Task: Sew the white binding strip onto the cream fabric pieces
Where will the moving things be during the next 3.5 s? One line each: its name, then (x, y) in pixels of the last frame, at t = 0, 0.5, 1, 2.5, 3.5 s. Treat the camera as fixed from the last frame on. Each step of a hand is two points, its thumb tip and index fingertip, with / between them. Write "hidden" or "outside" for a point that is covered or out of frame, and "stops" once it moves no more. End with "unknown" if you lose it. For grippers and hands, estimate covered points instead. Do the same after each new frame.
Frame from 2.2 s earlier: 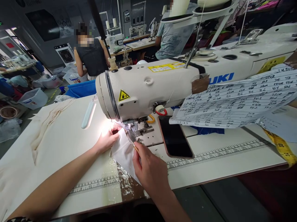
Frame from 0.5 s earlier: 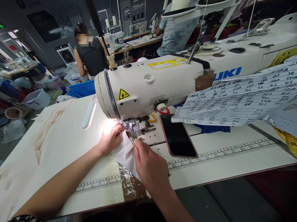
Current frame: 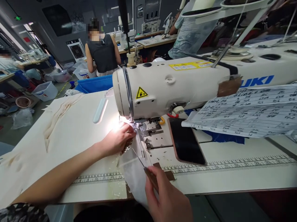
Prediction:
wooden-handled awl: (147, 171) (149, 171) (152, 171) (141, 154) (165, 161)
chain of cream fabric pieces: (134, 170) (138, 171) (138, 167) (132, 151) (121, 131)
left hand: (129, 136)/(135, 137) (131, 144)/(136, 138) (132, 148)/(136, 136) (130, 142)/(133, 136) (133, 149)/(136, 144)

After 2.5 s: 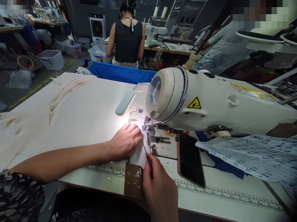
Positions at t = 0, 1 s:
wooden-handled awl: (148, 158) (170, 172)
chain of cream fabric pieces: (138, 151) (131, 129)
left hand: (138, 142)/(142, 137) (140, 151)/(143, 145)
right hand: (151, 162)/(147, 155) (164, 168)/(162, 163)

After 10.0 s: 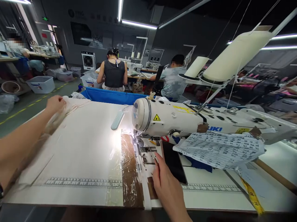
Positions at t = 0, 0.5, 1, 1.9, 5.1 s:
wooden-handled awl: (155, 157) (149, 150) stops
chain of cream fabric pieces: (116, 123) (115, 127) (115, 130) (115, 133) hidden
right hand: (156, 166)/(153, 155) (150, 157)/(147, 151) (186, 163)/(179, 153) (189, 165)/(181, 155) unknown

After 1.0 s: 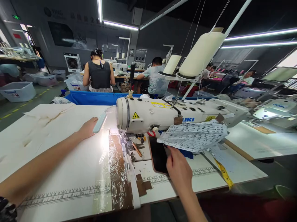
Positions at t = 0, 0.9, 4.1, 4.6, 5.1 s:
chain of cream fabric pieces: (101, 133) (100, 136) hidden hidden (90, 186)
left hand: (102, 126)/(102, 123) (97, 132)/(96, 136) unknown

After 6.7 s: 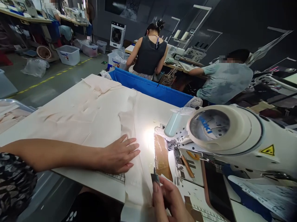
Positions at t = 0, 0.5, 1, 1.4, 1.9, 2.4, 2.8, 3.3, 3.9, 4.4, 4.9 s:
small dark cutting blade: hidden (143, 155) (142, 151) (142, 152) (145, 159) (142, 159) (147, 176) (147, 173) (150, 186) (142, 150) (141, 148)
chain of cream fabric pieces: (135, 160) (133, 161) (133, 162) (133, 164) (134, 165) (132, 167) (134, 169) (134, 170) (135, 171) (130, 150) (130, 151)
left hand: (133, 164)/(139, 152) (133, 165)/(137, 153) (132, 164)/(136, 153) (132, 164)/(137, 153) (131, 164)/(137, 155) (129, 168)/(137, 157) (128, 167)/(138, 159) (130, 178)/(141, 171) (129, 175)/(140, 168) (130, 154)/(137, 147) (128, 157)/(134, 149)

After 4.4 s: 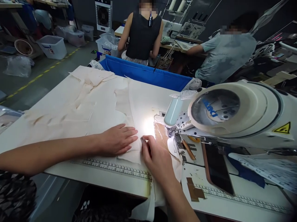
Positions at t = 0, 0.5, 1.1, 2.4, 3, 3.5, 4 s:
small dark cutting blade: (143, 141) (141, 140) (149, 151) (150, 148) (133, 125) (131, 124) (136, 124)
chain of cream fabric pieces: (131, 143) (131, 144) (131, 145) (122, 126) (122, 122) stops
left hand: (131, 147)/(137, 139) (129, 150)/(134, 141) (131, 153)/(134, 141) (120, 139)/(127, 131) stops
right hand: (145, 142)/(142, 141) (143, 141)/(140, 141) (152, 156)/(149, 152) (146, 146)/(146, 149) (133, 127)/(132, 126) (132, 125)/(130, 125) (137, 126)/(135, 127)

